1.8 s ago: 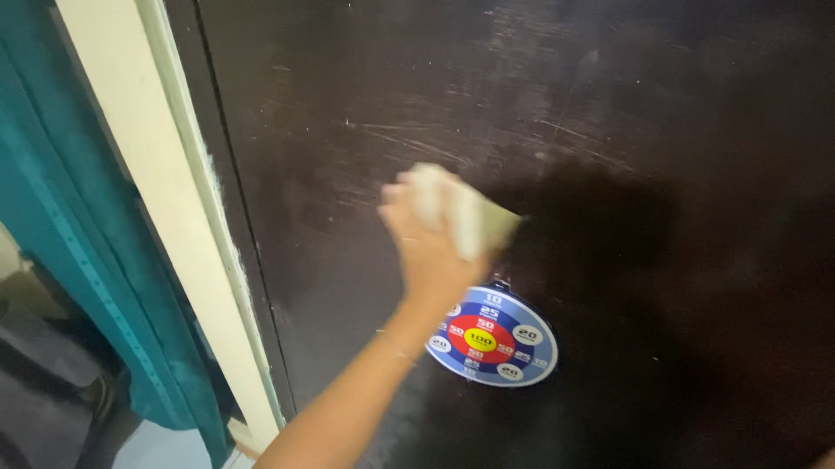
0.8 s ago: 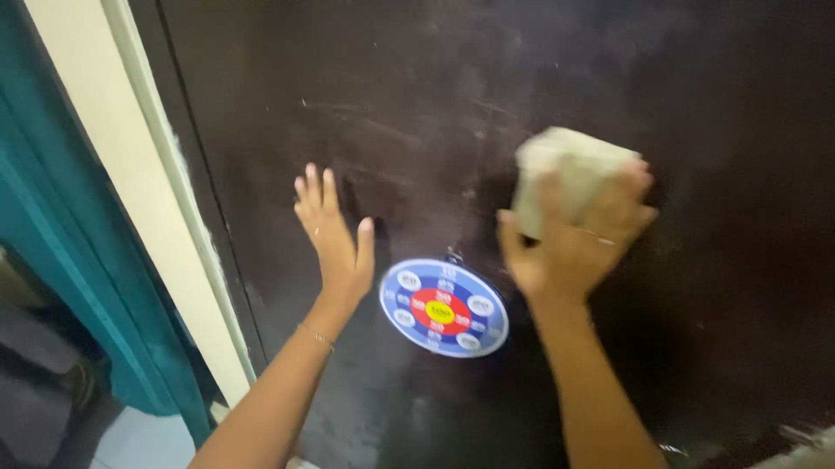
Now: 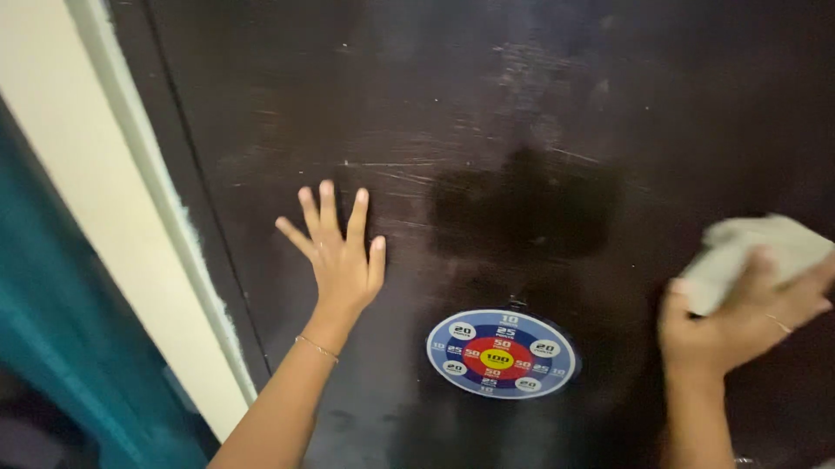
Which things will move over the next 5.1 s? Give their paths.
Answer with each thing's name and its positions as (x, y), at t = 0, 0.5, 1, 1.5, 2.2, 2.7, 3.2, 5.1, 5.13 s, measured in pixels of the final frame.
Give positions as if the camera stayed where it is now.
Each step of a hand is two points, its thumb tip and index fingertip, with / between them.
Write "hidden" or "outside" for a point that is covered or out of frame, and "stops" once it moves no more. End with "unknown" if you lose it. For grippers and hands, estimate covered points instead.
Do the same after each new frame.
folded beige cleaning cloth: (754, 263) (644, 252) (460, 242) (794, 384) (448, 251) (617, 258) (716, 435) outside outside
right hand: (671, 283)/(756, 250) (581, 267)/(655, 249) (438, 282)/(434, 249) (751, 371)/(818, 385) (439, 274)/(451, 248) (562, 269)/(635, 240) (708, 421)/(744, 450) outside outside

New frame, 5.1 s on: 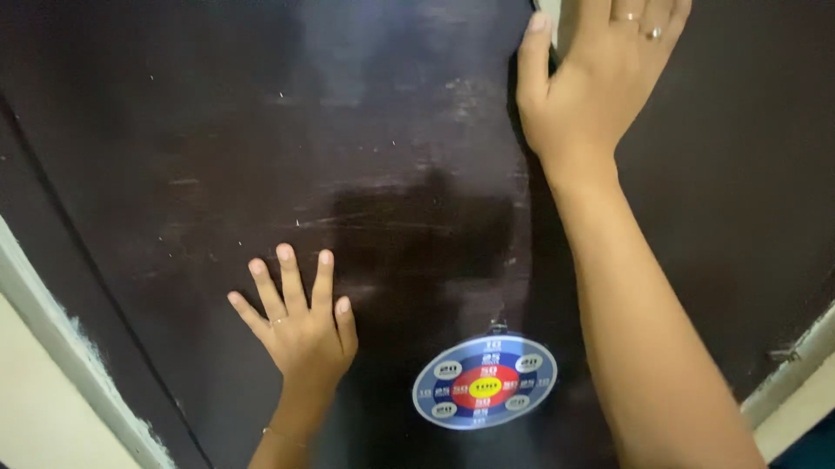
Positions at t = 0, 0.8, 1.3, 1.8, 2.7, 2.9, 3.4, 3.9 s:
folded beige cleaning cloth: (558, 16) (423, 302) (412, 266) (569, 6) (402, 262) (613, 55) (667, 61) (506, 293)
left hand: (344, 296)/(326, 257) (342, 293)/(328, 250) (343, 294)/(326, 251) (343, 300)/(329, 258) (335, 307)/(318, 259) (339, 312)/(320, 264) (335, 306)/(317, 259) (332, 302)/(315, 255)
right hand: (542, 25)/outside (442, 326)/(399, 306) (433, 287)/(378, 269) (558, 2)/(572, 12) (418, 294)/(373, 284) (584, 131)/(600, 53) (628, 135)/(651, 72) (508, 329)/(482, 317)

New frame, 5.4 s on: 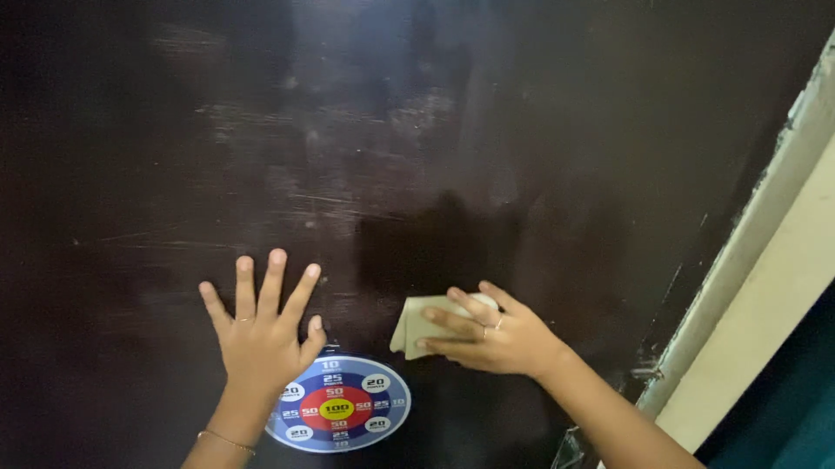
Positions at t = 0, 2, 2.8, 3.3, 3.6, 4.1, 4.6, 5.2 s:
folded beige cleaning cloth: (441, 324) (645, 126) (381, 199) (492, 26) (285, 66) (135, 275) (61, 16) outside
left hand: (318, 316)/(314, 271) (314, 314)/(312, 268) (289, 340)/(293, 294) (225, 378)/(238, 343) (223, 388)/(236, 352) (65, 374)/(69, 334) outside (9, 407)/outside
right hand: (451, 355)/(424, 341) (628, 108)/(646, 108) (389, 250)/(351, 221) (475, 25)/(492, 59) (265, 131)/(258, 48) (163, 307)/(87, 290) (52, 84)/outside (58, 370)/(21, 334)

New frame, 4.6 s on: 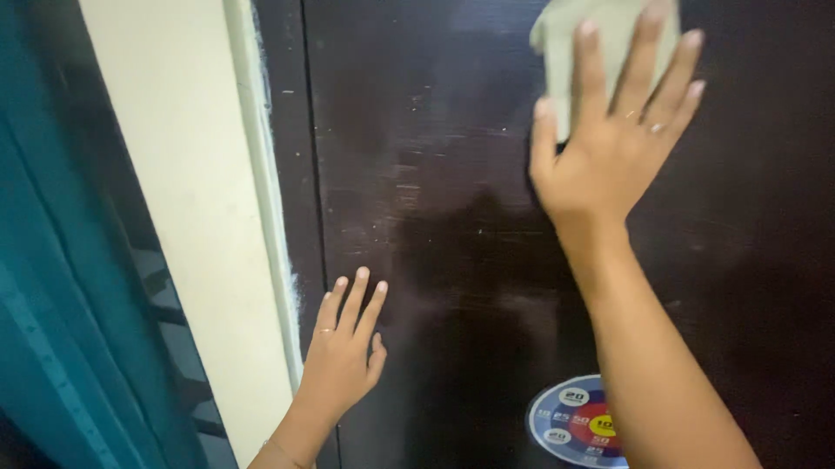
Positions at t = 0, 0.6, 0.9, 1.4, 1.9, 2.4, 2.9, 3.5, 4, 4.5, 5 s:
folded beige cleaning cloth: (605, 59) (385, 295) (398, 265) (387, 118) (400, 372) (446, 263) (543, 73) (624, 369) outside outside outside
left hand: (376, 337)/(383, 286) (408, 363)/(405, 305) (442, 312)/(424, 254) (448, 172)/(422, 100) (419, 415)/(427, 376) (485, 318)/(483, 260) (606, 148)/(600, 45) (619, 435)/(669, 397) outside (772, 293)/outside (594, 311)/(621, 268)
right hand: (551, 111)/(590, 28) (402, 336)/(389, 302) (506, 296)/(518, 254) (550, 224)/(561, 172) (556, 226)/(570, 173) (575, 231)/(595, 174) (803, 283)/(812, 245) (789, 290)/(790, 253) outside (810, 272)/outside outside

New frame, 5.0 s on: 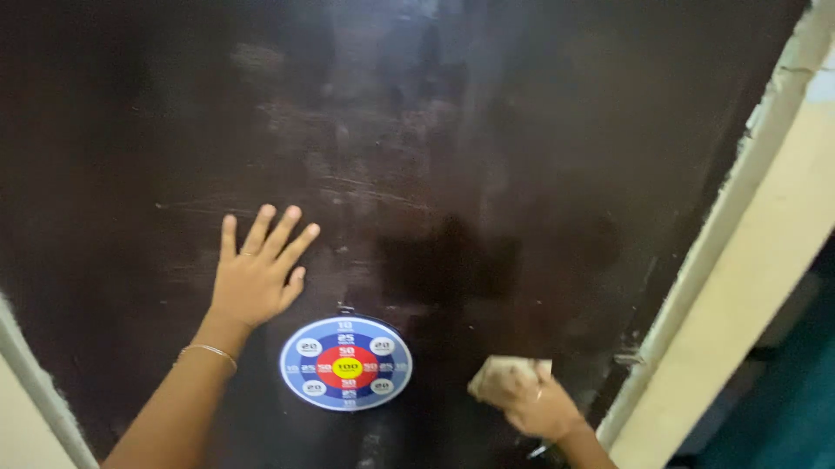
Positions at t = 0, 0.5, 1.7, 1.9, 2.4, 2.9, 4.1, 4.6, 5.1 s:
folded beige cleaning cloth: (509, 380) (681, 168) (418, 44) (410, 22) (282, 301) (300, 103) (200, 329) outside (29, 135)
left hand: (302, 270)/(314, 229) (303, 272)/(310, 224) (257, 336)/(229, 251) (255, 338)/(228, 252) (250, 340)/(218, 254) (194, 389)/(177, 310) (94, 396)/(135, 346) (14, 295)/(21, 242) outside
right hand: (507, 409)/(486, 389) (632, 194)/(683, 146) (396, 101)/(388, 45) (380, 53)/outside (286, 332)/(257, 333) (300, 140)/(272, 115) (190, 357)/(149, 349) (30, 51)/outside (18, 171)/outside

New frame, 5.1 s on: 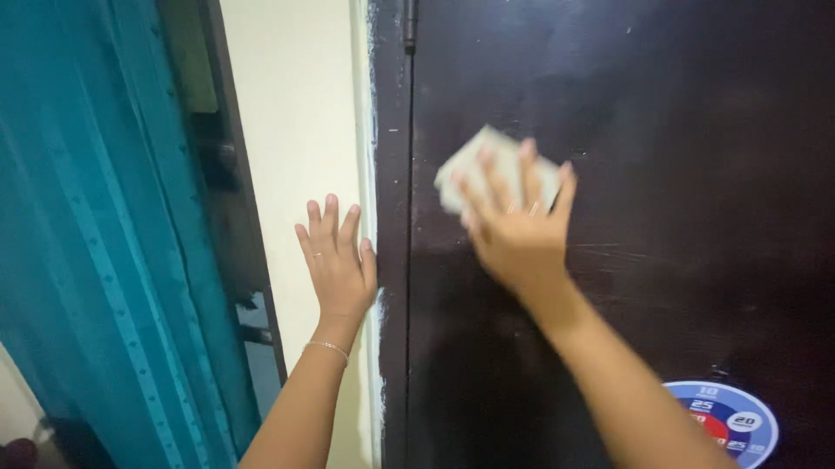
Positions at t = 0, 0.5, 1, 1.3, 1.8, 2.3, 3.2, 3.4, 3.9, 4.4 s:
folded beige cleaning cloth: (496, 180) (433, 353) (486, 69) (456, 207) (481, 403) outside (602, 393) (813, 257) outside outside
left hand: (365, 244)/(353, 206) (372, 240)/(368, 209) (373, 240)/(367, 206) (369, 243)/(363, 206) (372, 244)/(366, 207) (370, 243)/(363, 205) (375, 251)/(369, 216) (375, 255)/(367, 225) unknown
right hand: (467, 207)/(458, 170) (445, 379)/(408, 371) (456, 103)/(439, 49) (437, 244)/(422, 216) (512, 433)/(462, 422) outside (627, 411)/(595, 401) (793, 304)/(813, 254) outside outside

